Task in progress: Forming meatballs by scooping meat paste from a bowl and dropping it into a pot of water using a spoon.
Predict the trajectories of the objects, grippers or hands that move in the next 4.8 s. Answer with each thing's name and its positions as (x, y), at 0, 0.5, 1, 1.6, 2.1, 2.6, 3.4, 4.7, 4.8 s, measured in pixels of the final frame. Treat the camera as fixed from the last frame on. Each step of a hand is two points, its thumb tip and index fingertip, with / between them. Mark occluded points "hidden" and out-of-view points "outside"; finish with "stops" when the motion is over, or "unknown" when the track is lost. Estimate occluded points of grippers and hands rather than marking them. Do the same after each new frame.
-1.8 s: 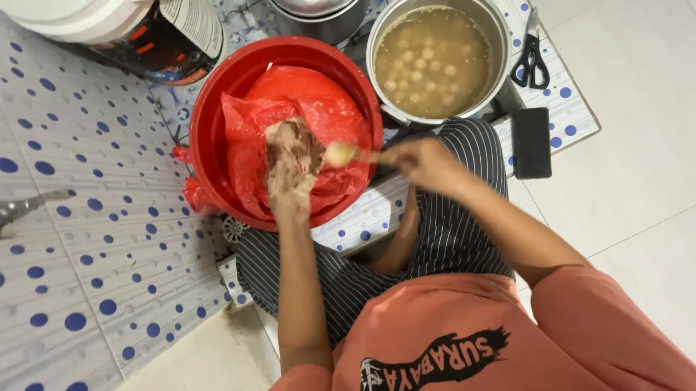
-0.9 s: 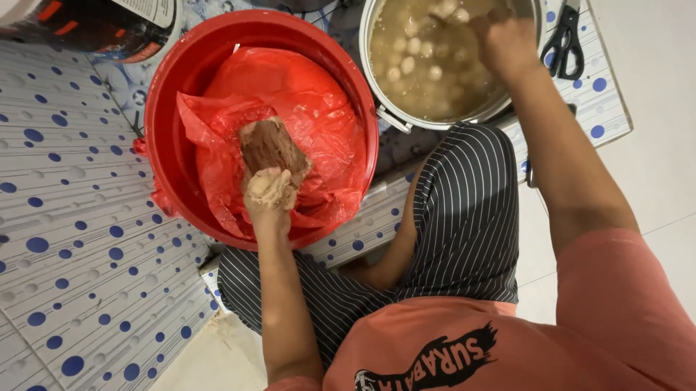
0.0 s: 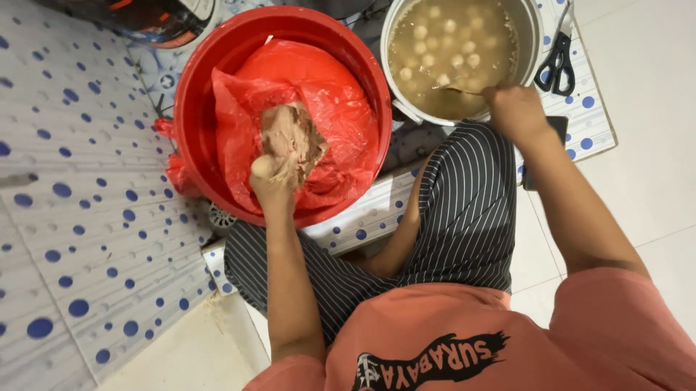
gold metal spoon: (459, 90) (420, 79) (298, 162) (271, 176) (353, 160) (428, 79) (316, 203) (299, 190) (301, 184)
handful of meat paste: (274, 169) (252, 189) (264, 173) (272, 172) (287, 177) (285, 179) (271, 176) (299, 172) (291, 171)
small pale meatball: hidden hidden hidden (269, 168) (330, 149) hidden hidden hidden hidden
left hand: (301, 159)/(282, 157) (274, 172)/(259, 164) (280, 161)/(280, 152) (299, 164)/(289, 154) (305, 172)/(298, 170) (306, 168)/(293, 155) (281, 156)/(273, 167) (275, 157)/(291, 161) (272, 157)/(286, 160)
right hand: (496, 98)/(490, 100) (448, 103)/(442, 102) (342, 181)/(330, 177) (313, 188)/(300, 185) (383, 174)/(378, 169) (451, 108)/(446, 96) (340, 220)/(330, 213) (343, 193)/(323, 190) (349, 189)/(326, 186)

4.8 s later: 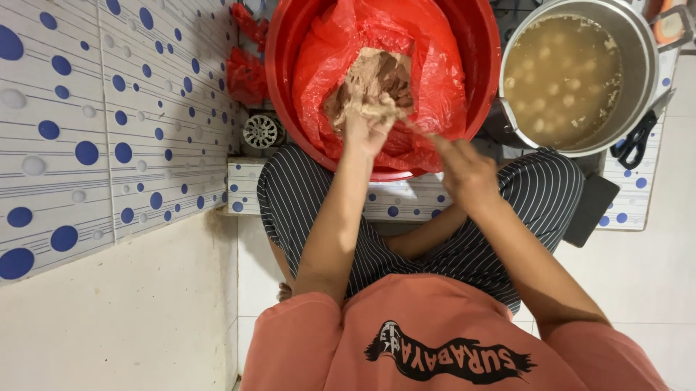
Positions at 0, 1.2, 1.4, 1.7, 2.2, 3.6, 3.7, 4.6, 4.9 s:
gold metal spoon: (407, 123) (463, 99) (464, 99) (464, 98) (448, 102) (547, 103) (567, 89) (586, 86) (583, 89)
handful of meat paste: (373, 111) (387, 108) (388, 106) (386, 107) (385, 104) (371, 118) (368, 110) (342, 96) (327, 112)
left hand: (362, 88)/(374, 98) (411, 110)/(401, 108) (403, 94)/(401, 91) (407, 111)/(399, 109) (415, 111)/(406, 95) (394, 126)/(380, 127) (381, 110)/(369, 82) (347, 92)/(351, 73) (331, 112)/(329, 99)
right hand: (450, 150)/(431, 136) (478, 135)/(474, 126) (479, 134)/(474, 126) (479, 134)/(474, 126) (472, 137)/(467, 125) (556, 130)/(556, 122) (573, 125)/(571, 112) (589, 112)/(587, 103) (583, 114)/(585, 107)

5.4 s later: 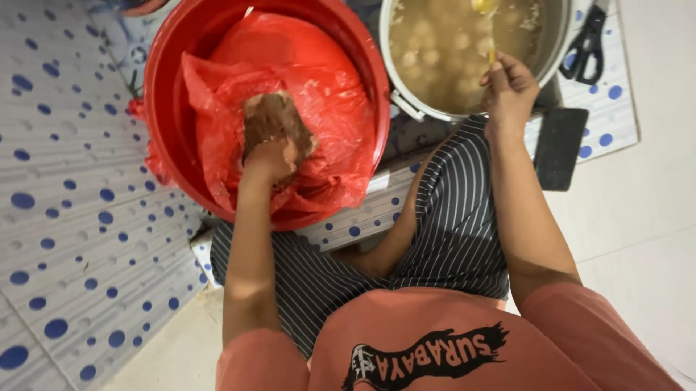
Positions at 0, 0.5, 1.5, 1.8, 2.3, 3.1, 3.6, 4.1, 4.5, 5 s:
gold metal spoon: (489, 30) (603, 41) (554, 93) (425, 80) (421, 76) (417, 76) (413, 80) (319, 116) (263, 145) (306, 155)
handful of meat paste: (274, 155) (263, 161) (266, 162) (270, 157) (273, 157) (267, 137) (266, 139) (269, 142) (274, 147) (282, 147)
small pale meatball: hidden hidden hidden hidden hidden hidden hidden hidden (267, 140) (282, 151)
left hand: (290, 166)/(284, 150) (259, 154)/(263, 143) (245, 144)/(253, 138) (261, 142)/(261, 138) (276, 143)/(269, 140) (285, 127)/(273, 125) (278, 132)/(270, 121) (280, 130)/(275, 121) (298, 138)/(279, 122) (303, 142)/(298, 137)
right hand: (497, 65)/(495, 53) (599, 81)/(595, 80) (550, 138)/(531, 135) (440, 114)/(429, 118) (434, 112)/(426, 118) (427, 118)/(423, 119) (423, 122)/(418, 123) (364, 141)/(358, 137) (321, 158)/(304, 152) (348, 166)/(343, 161)

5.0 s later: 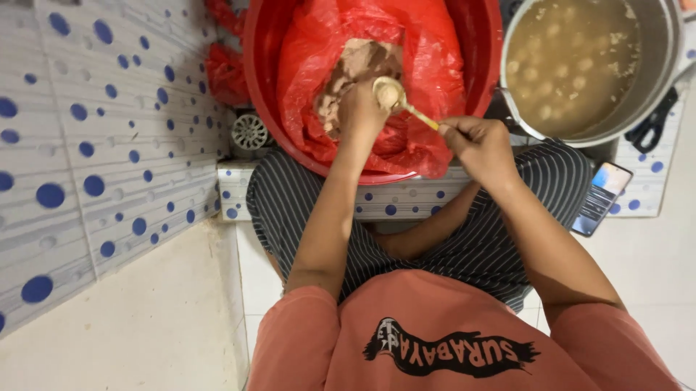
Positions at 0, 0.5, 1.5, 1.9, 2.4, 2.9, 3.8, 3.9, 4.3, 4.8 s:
gold metal spoon: (409, 108) (562, 70) (583, 54) (561, 70) (558, 70) (553, 76) (553, 68) (552, 68) (556, 68) (473, 63)
handful of meat paste: (364, 98) (362, 101) (338, 103) (361, 101) (352, 93) (359, 101) (364, 90) (357, 89) (355, 83) (366, 75)
small pale meatball: (387, 95) (546, 56) hidden hidden hidden hidden hidden hidden hidden hidden
small pale meatball: hidden hidden hidden hidden hidden hidden hidden hidden (350, 75) (368, 80)
left hand: (387, 101)/(383, 94) (378, 103)/(371, 105) (342, 123)/(345, 114) (375, 115)/(374, 86) (356, 82)/(347, 83) (366, 83)/(358, 79) (380, 79)/(375, 65) (360, 65)/(370, 74) (378, 79)/(366, 59) (388, 77)/(378, 51)
right hand: (448, 132)/(441, 126) (571, 94)/(570, 90) (585, 85)/(585, 79) (570, 91)/(566, 88) (566, 104)/(561, 98) (560, 104)/(556, 99) (561, 100)/(555, 94) (561, 101)/(555, 95) (565, 100)/(560, 93) (509, 105)/(504, 90)

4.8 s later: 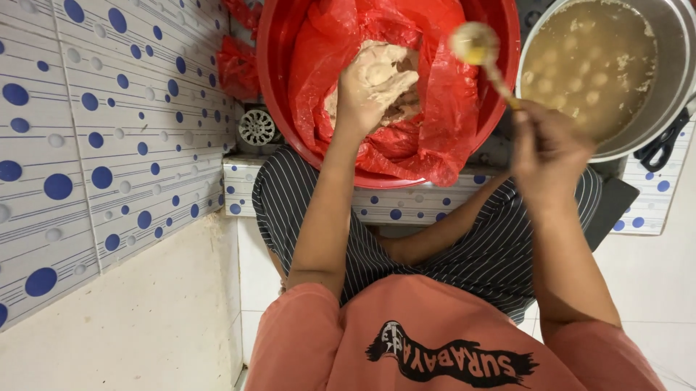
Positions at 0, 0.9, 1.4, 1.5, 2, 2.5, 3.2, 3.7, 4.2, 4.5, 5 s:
gold metal spoon: (493, 72) (438, 112) (592, 77) (622, 76) (679, 125) (669, 126) (675, 116) (672, 111) (672, 108) (655, 77) (540, 61)
handful of meat paste: (383, 76) (373, 102) (358, 104) (358, 103) (372, 110) (372, 108) (383, 95) (387, 88) (383, 84) (380, 76) (386, 80)
small pale meatball: (384, 82) (418, 95) hidden hidden hidden hidden hidden hidden hidden hidden hidden
left hand: (405, 80)/(397, 53) (387, 112)/(388, 99) (365, 127)/(370, 111) (365, 120)/(369, 113) (383, 110)/(383, 107) (390, 98)/(380, 95) (378, 67)/(394, 74) (402, 76)/(401, 62) (407, 84)/(402, 74) (387, 56)/(392, 55) (412, 77)/(405, 62)
right hand: (525, 117)/(522, 102) (476, 136)/(469, 131) (597, 109)/(593, 105) (619, 110)/(615, 101) (642, 147)/(643, 141) (638, 146)/(638, 142) (633, 134)/(639, 133) (637, 130)/(636, 130) (636, 128)/(636, 129) (624, 117)/(631, 109) (539, 105)/(543, 94)

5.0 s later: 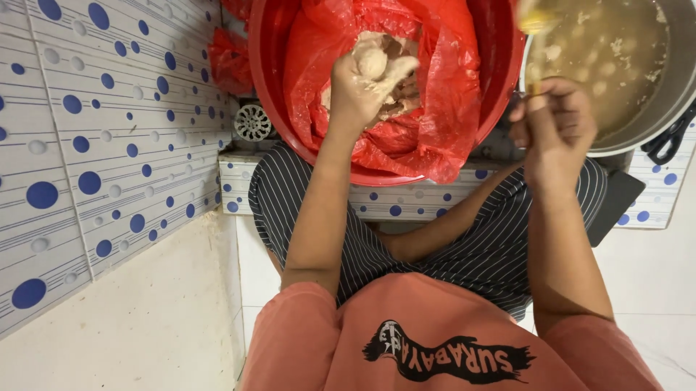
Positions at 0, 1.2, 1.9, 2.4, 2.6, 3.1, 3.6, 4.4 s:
gold metal spoon: (536, 49) (427, 101) (601, 54) (651, 84) (625, 83) (586, 87) (592, 64) (636, 91)
handful of meat paste: (375, 72) (371, 88) (356, 90) (347, 99) (373, 96) (355, 87) (361, 97) (371, 95)
small pale meatball: (372, 62) (406, 85) hidden hidden hidden hidden hidden hidden
left hand: (402, 68)/(394, 52) (386, 93)/(389, 81) (357, 110)/(370, 87) (353, 113)/(357, 99) (389, 115)/(381, 65) (359, 77)/(353, 68) (362, 71)/(357, 68) (389, 85)/(381, 78)
right hand: (535, 96)/(540, 84) (463, 122)/(457, 120) (602, 73)/(602, 64) (634, 112)/(634, 106) (612, 117)/(615, 111) (586, 116)/(586, 110) (593, 100)/(595, 90) (621, 126)/(621, 119)

